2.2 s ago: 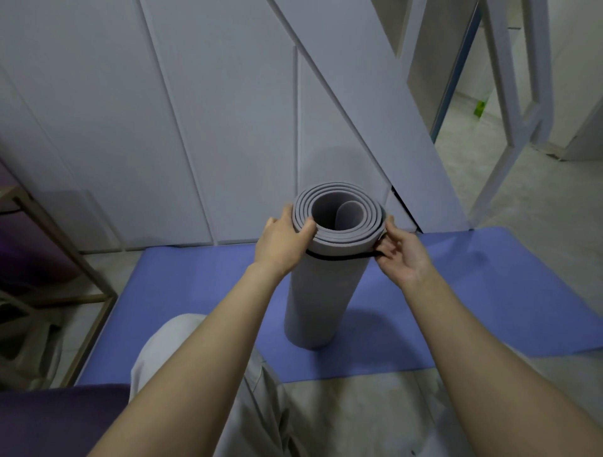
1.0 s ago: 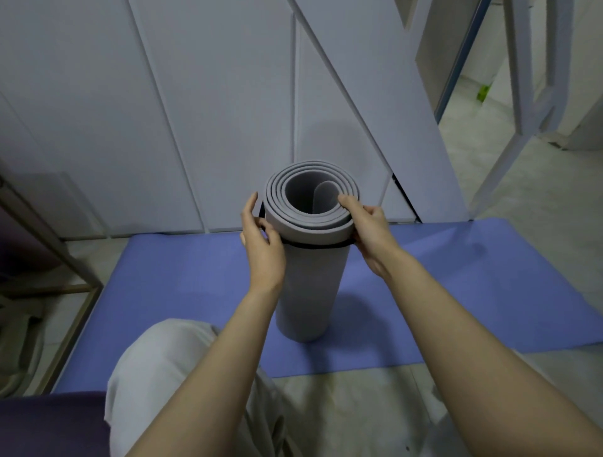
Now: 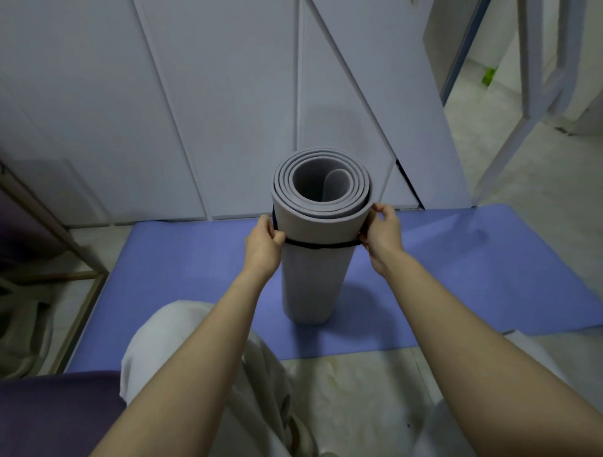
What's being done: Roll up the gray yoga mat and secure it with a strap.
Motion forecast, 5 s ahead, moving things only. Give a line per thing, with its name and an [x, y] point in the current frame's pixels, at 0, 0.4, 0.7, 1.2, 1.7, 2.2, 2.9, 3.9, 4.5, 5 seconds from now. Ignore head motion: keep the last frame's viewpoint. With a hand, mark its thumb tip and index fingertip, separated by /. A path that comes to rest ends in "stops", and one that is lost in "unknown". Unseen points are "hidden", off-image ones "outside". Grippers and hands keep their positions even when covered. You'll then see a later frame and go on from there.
gray rolled yoga mat: [317, 237] [325, 250] [326, 250] [313, 242] [315, 250] [317, 241] [311, 232] [297, 225] [298, 233] [316, 239]
black elastic strap: [318, 246] [331, 261] [332, 264] [317, 254] [316, 268] [317, 260] [312, 249] [300, 240] [300, 250] [315, 254]
left hand: [276, 234]/[271, 236] [282, 206]/[289, 211] [286, 204]/[292, 218] [271, 207]/[274, 210] [266, 213]/[280, 212] [280, 206]/[291, 198] [274, 203]/[287, 215] [256, 221]/[262, 216] [261, 240]/[262, 230] [266, 234]/[277, 217]
right hand: [369, 211]/[365, 209] [387, 211]/[374, 221] [387, 204]/[373, 220] [368, 207]/[353, 220] [367, 218]/[351, 224] [365, 208]/[352, 212] [358, 216]/[348, 214] [330, 228]/[321, 228] [331, 225]/[323, 230] [360, 227]/[358, 224]

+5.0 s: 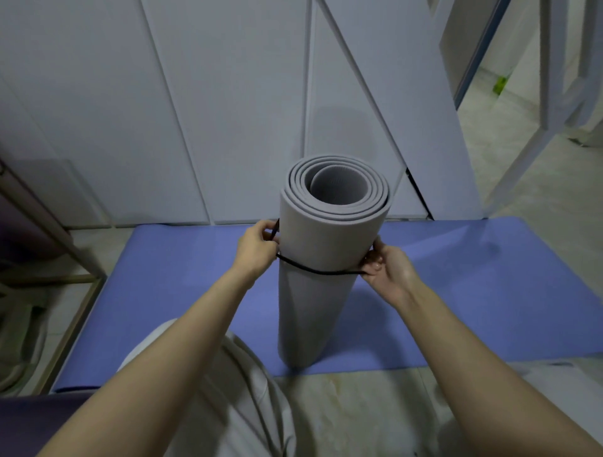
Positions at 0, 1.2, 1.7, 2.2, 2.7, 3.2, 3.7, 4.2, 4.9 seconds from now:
gray rolled yoga mat: [323, 256] [330, 268] [318, 258] [314, 256] [315, 261] [325, 255] [337, 253] [341, 256] [345, 261]
black elastic strap: [322, 272] [324, 302] [312, 291] [311, 287] [314, 292] [322, 289] [331, 296] [329, 307] [331, 314]
left hand: [269, 248]/[282, 230] [274, 267]/[287, 259] [276, 239]/[287, 242] [265, 268]/[270, 269] [270, 263]/[283, 259] [282, 266]/[286, 274] [293, 263]/[298, 242] [297, 268]/[303, 266] [294, 259]/[308, 249]
right hand: [371, 244]/[371, 242] [373, 270]/[373, 269] [360, 255]/[353, 255] [350, 258]/[352, 252] [355, 277]/[338, 271] [359, 270]/[350, 277] [374, 268]/[378, 279] [366, 284]/[371, 296] [376, 289]/[366, 291]

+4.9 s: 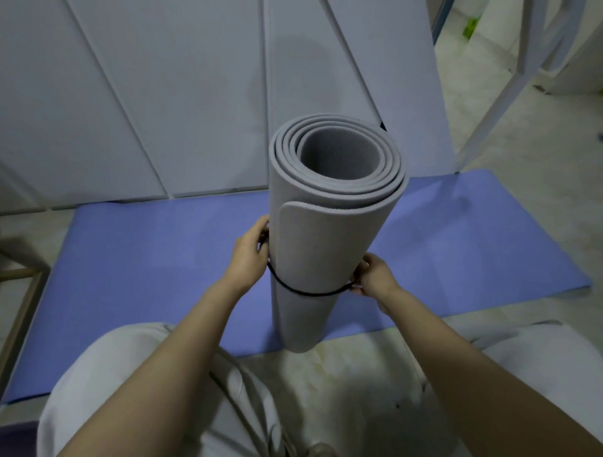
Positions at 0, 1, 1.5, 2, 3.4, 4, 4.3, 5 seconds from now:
gray rolled yoga mat: [323, 234] [309, 225] [354, 232] [320, 229] [293, 230] [284, 227] [278, 244] [66, 236]
black elastic strap: [311, 294] [298, 283] [323, 293] [308, 289] [289, 294] [280, 280] [280, 280] [114, 283]
left hand: [265, 237]/[281, 224] [259, 255]/[259, 259] [287, 239]/[307, 221] [263, 267]/[265, 258] [247, 238]/[258, 259] [210, 183]/[230, 178] [256, 162]/[234, 118] outside
right hand: [358, 262]/[348, 264] [340, 263]/[335, 257] [370, 271]/[363, 270] [355, 260]/[349, 265] [333, 266]/[323, 250] [323, 219]/[343, 161] [300, 204]/[294, 136] [74, 207]/[50, 156]

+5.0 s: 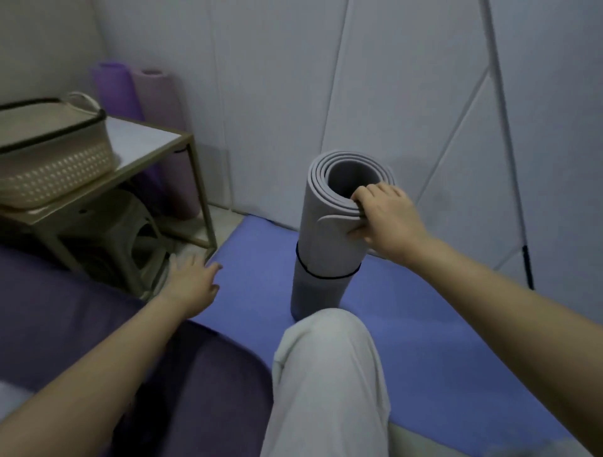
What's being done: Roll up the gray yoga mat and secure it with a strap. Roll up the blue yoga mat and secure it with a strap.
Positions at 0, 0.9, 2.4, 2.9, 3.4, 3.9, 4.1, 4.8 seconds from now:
gray rolled yoga mat: [332, 240] [250, 225] [203, 125] [203, 125] [230, 202] stops
black elastic strap: [325, 277] [260, 267] [210, 152] stops
blue yoga mat: [415, 335] [415, 335] [415, 335] [415, 335] [415, 335] [415, 335] [280, 292] [278, 288]
left hand: [219, 280]/[219, 258] [170, 315]/[165, 306] [183, 141]/[181, 134] [185, 140]/[182, 133] [215, 202]/[217, 187] [228, 303]/[232, 290] [225, 310]/[229, 298] [227, 289]/[213, 288]
right hand: [350, 228]/[354, 200] [276, 215]/[275, 187] [213, 107]/[200, 80] [203, 113]/[201, 87] [260, 175]/[250, 159] [277, 264]/[267, 254] [270, 282]/[260, 275] [264, 288]/[260, 274]

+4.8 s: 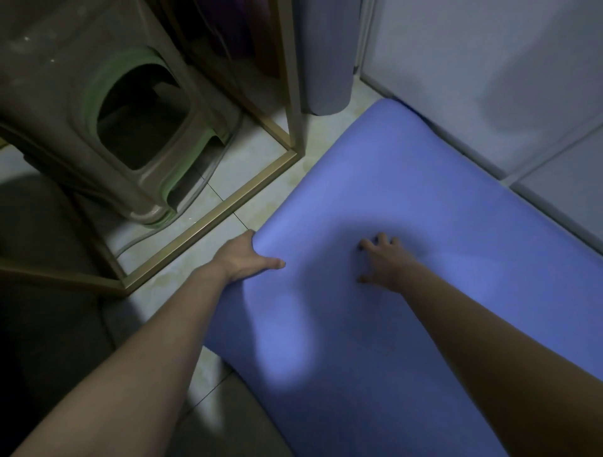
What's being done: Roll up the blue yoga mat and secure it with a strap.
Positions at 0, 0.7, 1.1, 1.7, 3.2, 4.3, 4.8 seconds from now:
left hand: [283, 261]/[263, 241] [317, 319]/[340, 324] [339, 280]/[408, 217] unknown
right hand: [357, 279]/[362, 242] [468, 218]/[424, 172] outside unknown

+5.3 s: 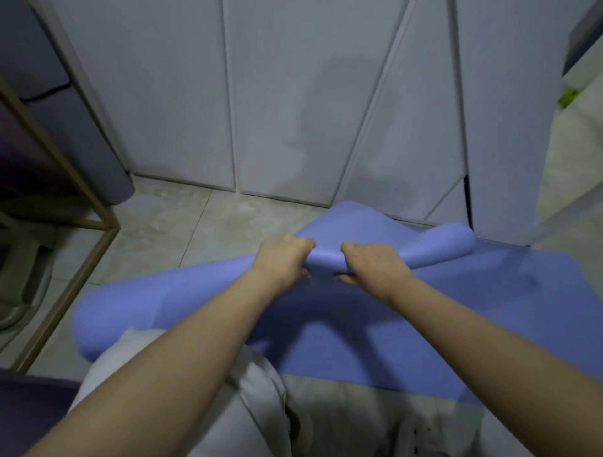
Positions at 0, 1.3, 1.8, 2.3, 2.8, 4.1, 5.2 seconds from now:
blue yoga mat: [339, 297] [353, 296] [368, 304] [355, 292] [365, 304] [363, 293] [378, 290]
left hand: [307, 265]/[305, 249] [303, 297]/[318, 257] [346, 304]/[341, 287] [323, 288]/[318, 255] [334, 326]/[340, 303] [328, 305]/[335, 275] [319, 341]/[328, 305]
right hand: [332, 265]/[345, 251] [347, 270]/[358, 256] [360, 291]/[360, 263] [349, 267]/[358, 248] [361, 306]/[361, 272] [375, 288]/[368, 268] [396, 276]/[386, 252]

